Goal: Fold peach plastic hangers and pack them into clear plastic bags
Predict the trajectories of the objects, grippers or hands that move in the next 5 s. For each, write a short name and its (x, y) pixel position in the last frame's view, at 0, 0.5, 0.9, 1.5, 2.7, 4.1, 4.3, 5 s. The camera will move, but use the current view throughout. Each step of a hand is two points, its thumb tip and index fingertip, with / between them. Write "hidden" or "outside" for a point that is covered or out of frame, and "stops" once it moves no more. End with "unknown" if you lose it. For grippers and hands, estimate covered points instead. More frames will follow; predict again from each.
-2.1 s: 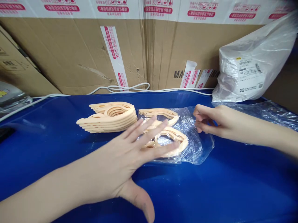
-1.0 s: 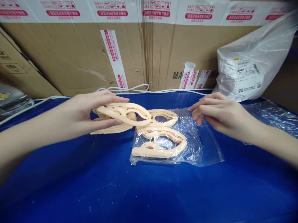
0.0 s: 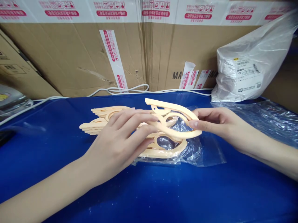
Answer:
clear plastic bag of hangers: (189, 151) (189, 151) (189, 151) (189, 151) (177, 142) (181, 136) (187, 136) (186, 115)
peach folding hanger: (171, 120) (166, 129) (165, 141) (177, 148) (177, 125) (159, 125) (163, 124) (158, 123)
left hand: (149, 136)/(156, 133) (153, 141)/(155, 139) (154, 149)/(157, 119) (173, 170)/(163, 127) (155, 151)/(161, 126) (168, 158)/(177, 136) (178, 158)/(186, 139) (199, 146)/(194, 139)
right hand: (185, 127)/(185, 131) (182, 133)/(184, 136) (185, 146)/(175, 143) (185, 178)/(171, 125) (184, 140)/(177, 103) (189, 116)/(188, 101) (185, 109)/(182, 96) (184, 111)/(176, 103)

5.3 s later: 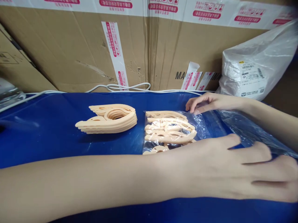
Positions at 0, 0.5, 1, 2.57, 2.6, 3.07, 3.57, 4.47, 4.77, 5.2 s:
clear plastic bag of hangers: (186, 129) (177, 120) (164, 121) (154, 103) (154, 103) (158, 101) (161, 103) stops
peach folding hanger: (170, 131) (174, 124) (162, 118) hidden hidden hidden hidden hidden hidden hidden
clear plastic bag: (258, 131) (258, 131) (258, 131) (258, 131) (258, 131) (258, 131) (280, 169) (216, 172) (201, 164) (194, 159)
left hand: (256, 176)/(279, 183) (218, 161)/(206, 166) (162, 146)/(169, 147) unknown
right hand: (194, 115)/(191, 116) (190, 107)/(196, 112) (172, 105)/(179, 111) (156, 117)/(155, 96) (157, 117)/(155, 96) (167, 109)/(162, 86) (232, 153)/(228, 134) (169, 155)/(168, 145) (167, 203)/(153, 142) (173, 220)/(153, 144)

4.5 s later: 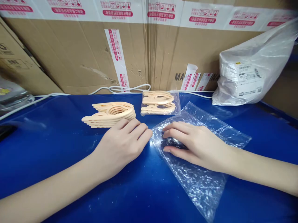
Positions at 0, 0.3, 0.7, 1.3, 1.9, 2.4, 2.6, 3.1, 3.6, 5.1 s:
clear plastic bag: (198, 155) (189, 150) (187, 148) (185, 154) (184, 153) (181, 151) (181, 150) (183, 154) (176, 151) (173, 167)
peach folding hanger: (111, 111) (111, 111) (111, 111) (111, 111) (111, 111) (111, 111) (111, 111) (111, 111) (111, 111) (161, 136)
left hand: (146, 133)/(146, 136) (138, 125)/(136, 129) (138, 127)/(139, 128) (156, 162)/(148, 129) (146, 159)/(145, 129) (146, 168)/(144, 127) (140, 164)/(146, 128) (145, 178)/(150, 123) (141, 177)/(146, 120) (153, 153)/(157, 115)
right hand: (166, 148)/(165, 140) (163, 190)/(152, 138) (169, 204)/(153, 140) (193, 118)/(189, 116) (192, 115)/(195, 108) (190, 140)/(175, 133) (190, 155)/(169, 139) (189, 177)/(166, 133) (206, 154)/(182, 126) (186, 141)/(188, 147)

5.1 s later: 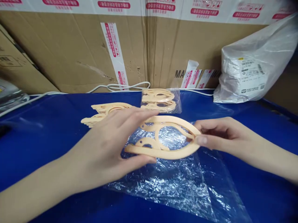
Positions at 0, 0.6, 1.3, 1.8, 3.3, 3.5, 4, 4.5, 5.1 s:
clear plastic bag: (177, 170) (177, 170) (177, 172) (178, 162) (182, 162) (182, 162) (181, 161) (182, 162) (180, 155)
peach folding hanger: (164, 137) (167, 138) (195, 142) (223, 133) (167, 130) (163, 130) (157, 129) (156, 130) (155, 127)
left hand: (155, 155)/(158, 113) (158, 157)/(156, 118) (157, 185)/(160, 115) (148, 175)/(159, 136) (150, 176)/(173, 155) (150, 175)/(174, 155) (150, 176)/(173, 156) (152, 176)/(174, 157) (155, 168)/(174, 150)
right hand: (191, 141)/(193, 148) (189, 144)/(187, 145) (205, 163)/(186, 113) (224, 139)/(208, 115) (188, 134)/(181, 117) (183, 132)/(178, 113) (182, 131)/(177, 116) (186, 133)/(175, 120) (187, 133)/(174, 120)

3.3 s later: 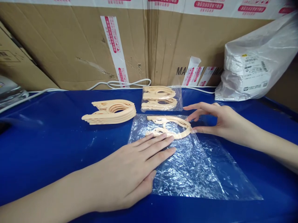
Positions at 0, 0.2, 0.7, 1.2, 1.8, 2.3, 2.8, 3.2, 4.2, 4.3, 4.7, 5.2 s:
clear plastic bag: (184, 158) (184, 158) (183, 157) (184, 158) (182, 151) (181, 148) (181, 148) (181, 148) (177, 148) stops
peach folding hanger: (169, 127) (165, 127) (159, 126) (157, 127) (157, 124) (160, 123) stops
peach folding hanger: (111, 109) (111, 109) (111, 109) (111, 109) (111, 109) (111, 109) (117, 106) (176, 144) (186, 146) (187, 146) (189, 146) (165, 151)
left hand: (152, 172)/(176, 152) (153, 171)/(176, 152) (152, 172)/(175, 152) (154, 172)/(176, 153) (158, 164)/(176, 146) (117, 119)/(124, 94) (112, 108)/(117, 90) (165, 161)/(173, 119) (144, 173)/(152, 125) (144, 173)/(151, 125) (150, 175)/(150, 124) (151, 172)/(149, 123)
right hand: (190, 130)/(184, 113) (186, 128)/(180, 110) (184, 127)/(179, 113) (188, 130)/(177, 116) (190, 130)/(176, 116) (196, 123)/(184, 107) (207, 113)/(195, 102) (189, 171)/(180, 127) unknown

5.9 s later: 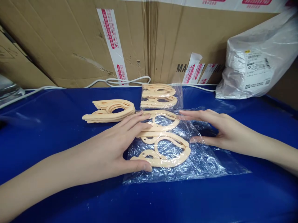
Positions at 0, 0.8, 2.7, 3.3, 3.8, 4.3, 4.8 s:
peach folding hanger: (110, 109) (110, 109) (112, 107) (175, 132) stops
left hand: (150, 168)/(153, 128) (149, 172)/(153, 125) (109, 115)/(104, 96) (159, 147)/(163, 115) (162, 156)/(162, 113) (166, 165)/(164, 111) (164, 154)/(166, 108)
right hand: (191, 140)/(178, 114) (192, 144)/(178, 114) (205, 118)/(193, 108) (199, 130)/(188, 113) (197, 130)/(188, 109) (200, 130)/(189, 109) (201, 131)/(190, 109)

